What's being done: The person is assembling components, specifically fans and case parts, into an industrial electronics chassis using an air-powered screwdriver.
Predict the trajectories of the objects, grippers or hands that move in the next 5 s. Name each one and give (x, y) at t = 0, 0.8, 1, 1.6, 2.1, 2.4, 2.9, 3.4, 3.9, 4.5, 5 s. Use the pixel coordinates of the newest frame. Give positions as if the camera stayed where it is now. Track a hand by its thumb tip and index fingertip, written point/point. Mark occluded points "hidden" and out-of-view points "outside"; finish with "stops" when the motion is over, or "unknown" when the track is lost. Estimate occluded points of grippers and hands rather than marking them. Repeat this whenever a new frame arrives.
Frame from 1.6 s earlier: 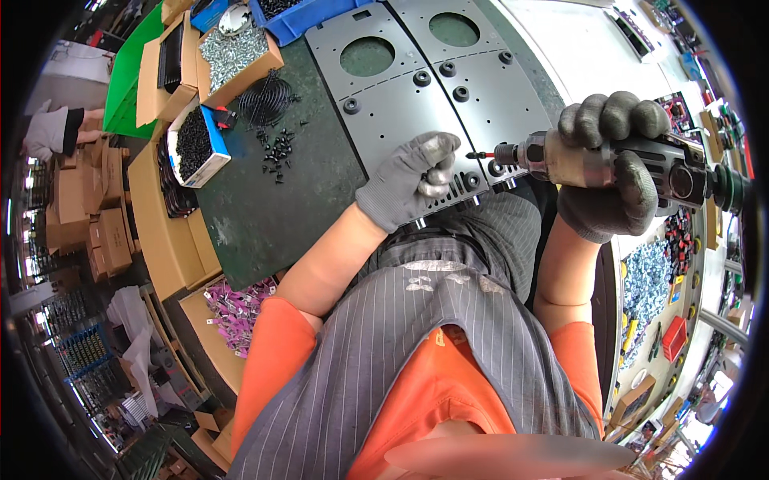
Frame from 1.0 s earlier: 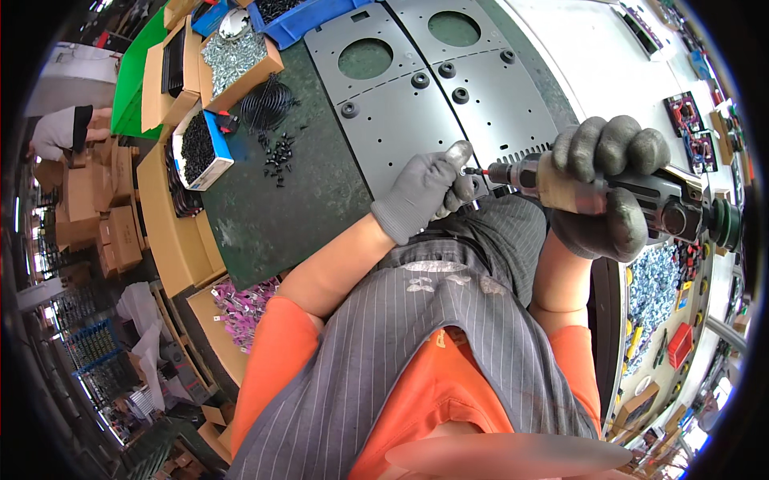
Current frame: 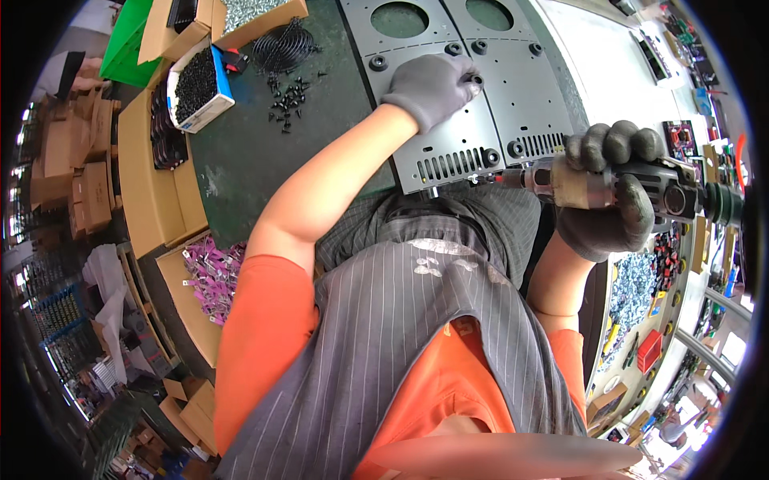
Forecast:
pneumatic screwdriver: (607, 186) (499, 144) (499, 134) (558, 164) (532, 145) (521, 142) (521, 148) (518, 141) (568, 89) (576, 107) outside
left hand: (478, 93)/(472, 77) (434, 186)/(418, 163) (432, 186)/(426, 163) outside (210, 45)/(212, 38) (219, 93)/(211, 84) (204, 75)/(206, 71) (184, 73)/(192, 64) (393, 101)/(403, 136) (423, 102)/(422, 142) (393, 108)/(413, 98)
right hand: (634, 200)/(651, 139) (442, 149)/(457, 112) (439, 146)/(451, 113) (514, 196)/(526, 140) (510, 166)/(517, 123) (502, 157)/(510, 113) (513, 159)/(516, 114) (514, 154)/(517, 105) (606, 116)/(613, 39) (603, 142)/(621, 80) outside

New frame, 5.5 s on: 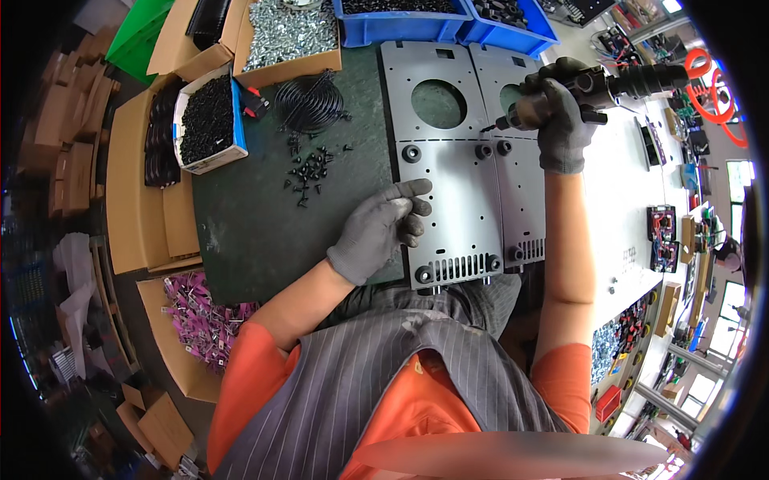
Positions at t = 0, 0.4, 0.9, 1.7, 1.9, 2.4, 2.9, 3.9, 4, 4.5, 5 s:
pneumatic screwdriver: (565, 98) (543, 88) (597, 129) (597, 273) (596, 279) (616, 215) (612, 122) (630, 138) (628, 178) (612, 323) (587, 296)
left hand: (409, 198)/(430, 187) (409, 204)/(427, 192) (426, 198)/(443, 187) (482, 217)/(498, 235) (482, 216)/(499, 234) (476, 222)/(492, 216) (457, 206)/(472, 200) (272, 102)/(297, 99) (195, 76)/(214, 72) (215, 136)/(218, 125) (209, 128)/(202, 123)
right hand: (551, 84)/(564, 61) (525, 76)/(534, 51) (611, 127)/(619, 84) (627, 309)/(657, 275) (624, 317)/(653, 280) (650, 224)/(660, 194) (615, 107)/(624, 100) (634, 121)/(637, 107) (645, 174)/(649, 152) (616, 317)/(625, 305) (593, 294)/(608, 288)

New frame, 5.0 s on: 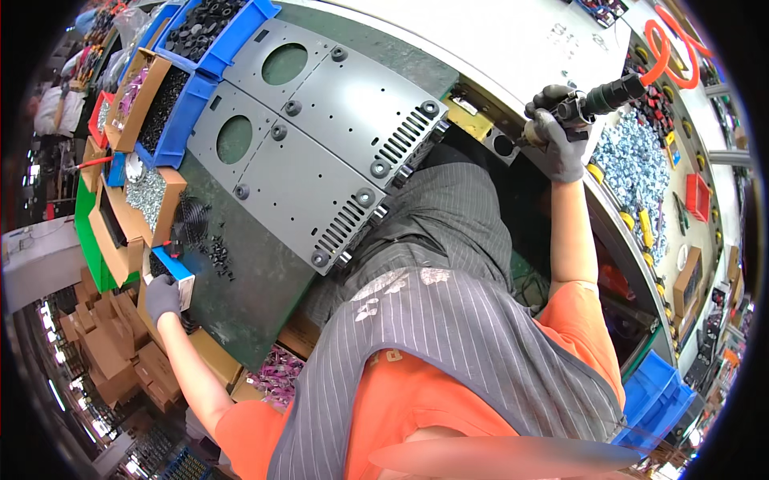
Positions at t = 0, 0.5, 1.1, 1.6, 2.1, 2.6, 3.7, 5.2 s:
pneumatic screwdriver: (559, 118) (522, 126) (510, 118) (505, 126) stops
gray metal chassis panel: (288, 182) (288, 182) (288, 182) (288, 182) (287, 156) (92, 221) (270, 160) (262, 156)
gray metal chassis panel: (342, 98) (342, 98) (342, 98) (357, 78) (367, 70) outside (333, 72) (331, 63)
left hand: (177, 279)/(173, 280) (169, 283)/(168, 290) (142, 217)/(142, 218) (212, 206)/(204, 194) (217, 140)/(236, 135) (36, 156)/(57, 134) (317, 233)/(306, 225) (363, 235)/(373, 218)
right hand: (541, 114)/(552, 92) (506, 130)/(510, 108) (483, 129)/(491, 83) (262, 114)/(269, 74) (271, 57)/(256, 20) unknown

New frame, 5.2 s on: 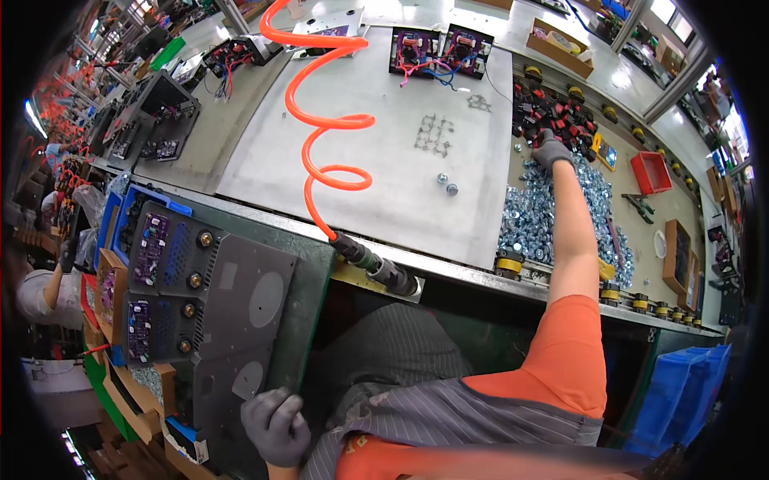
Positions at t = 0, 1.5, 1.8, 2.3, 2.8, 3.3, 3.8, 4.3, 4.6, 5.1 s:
red rocker switch: hidden hidden (289, 327) (234, 277) (232, 250) (231, 265) (229, 283) stops
red rocker switch: hidden (322, 372) (295, 368) hidden hidden hidden (216, 395) (210, 386) hidden hidden
left hand: (298, 413)/(298, 403) (347, 347)/(321, 318) (291, 343)/(305, 326) (246, 291)/(219, 274) (240, 257)/(222, 264) (124, 365)/(142, 284) (218, 397)/(203, 381) (231, 371)/(219, 372) (227, 369)/(224, 369) (204, 475)/(205, 475)
right hand: (537, 152)/(545, 137) (332, 380)/(314, 352) (300, 336)/(275, 309) (257, 268)/(233, 263) (250, 243)/(244, 210) (197, 365)/(162, 334) (236, 368)/(236, 345) (232, 368)/(202, 326) (225, 354)/(216, 324) (209, 327)/(229, 283)

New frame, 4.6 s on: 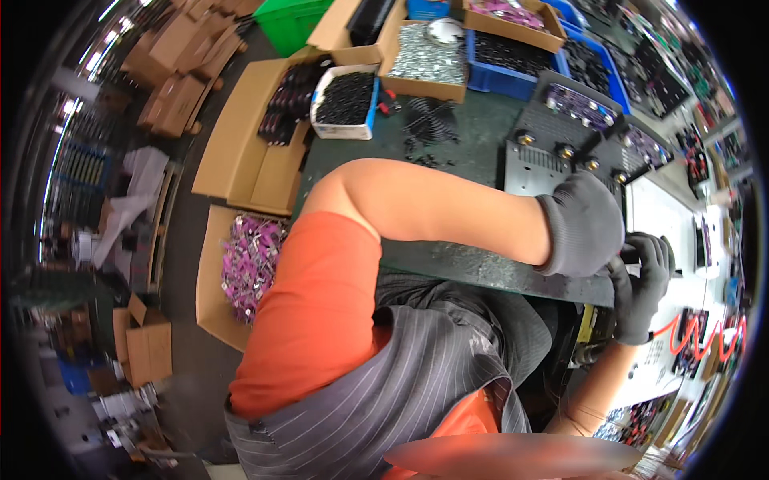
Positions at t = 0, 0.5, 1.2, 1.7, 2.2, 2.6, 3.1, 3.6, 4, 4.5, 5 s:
pneumatic screwdriver: (591, 353) (591, 353) (591, 353) (591, 353) (591, 353) (591, 353) (591, 353) (591, 353) (595, 348) (580, 387) (586, 411)
black cooling fan: hidden hidden hidden hidden hidden (274, 107) (550, 178) (598, 220) (602, 240) stops
black cooling fan: hidden hidden hidden hidden hidden hidden (529, 203) (549, 218) stops
left hand: (592, 247)/(582, 234) (290, 119)/(285, 117) (336, 162)/(321, 161) (330, 129)/(319, 140) (329, 131)/(323, 141) (273, 123)/(261, 121) (537, 165)/(532, 163) (603, 209)/(593, 195) (606, 168)/(609, 147) (391, 185)/(390, 175) (403, 188)/(389, 181)
right hand: (613, 255)/(632, 247) (647, 257)/(649, 256) (674, 303)/(673, 280) (697, 261)/(691, 253) (684, 276)/(676, 271) (654, 264)/(649, 272) (648, 338)/(659, 315) (608, 404)/(609, 389) (627, 354)/(617, 330) (576, 388)/(595, 359) (583, 428)/(594, 398)

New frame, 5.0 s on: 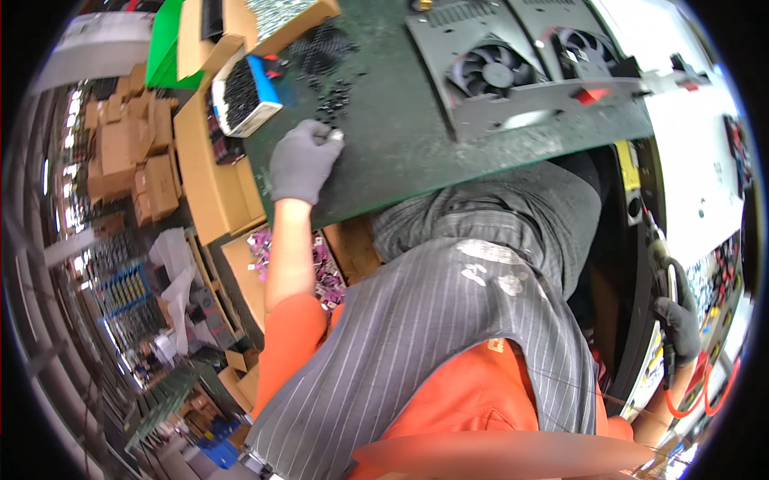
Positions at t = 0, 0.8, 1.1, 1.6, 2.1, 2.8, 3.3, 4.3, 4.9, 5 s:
pneumatic screwdriver: (664, 282) (580, 232) (563, 251) (564, 249) (575, 244) (570, 243) (569, 249) (592, 259) (654, 219) (662, 215)
black wire fan grille: hidden hidden hidden hidden (320, 51) (329, 44) (285, 36) (590, 146) (634, 107) (638, 104)
left hand: (340, 134)/(327, 135) (432, 167)/(435, 172) (527, 129)/(550, 149) (554, 145)/(558, 154) (341, 81)/(310, 48) (348, 53)/(322, 26) (286, 32)/(282, 18) (585, 156)/(579, 136) (615, 131)/(635, 107) (622, 132)/(644, 106)
right hand: (666, 305)/(669, 259) (580, 260)/(573, 221) (558, 311)/(563, 242) (559, 303)/(571, 238) (569, 284)/(573, 236) (560, 284)/(565, 234) (558, 292)/(563, 242) (586, 314)/(602, 242) (648, 262)/(647, 207) (659, 254)/(658, 199)

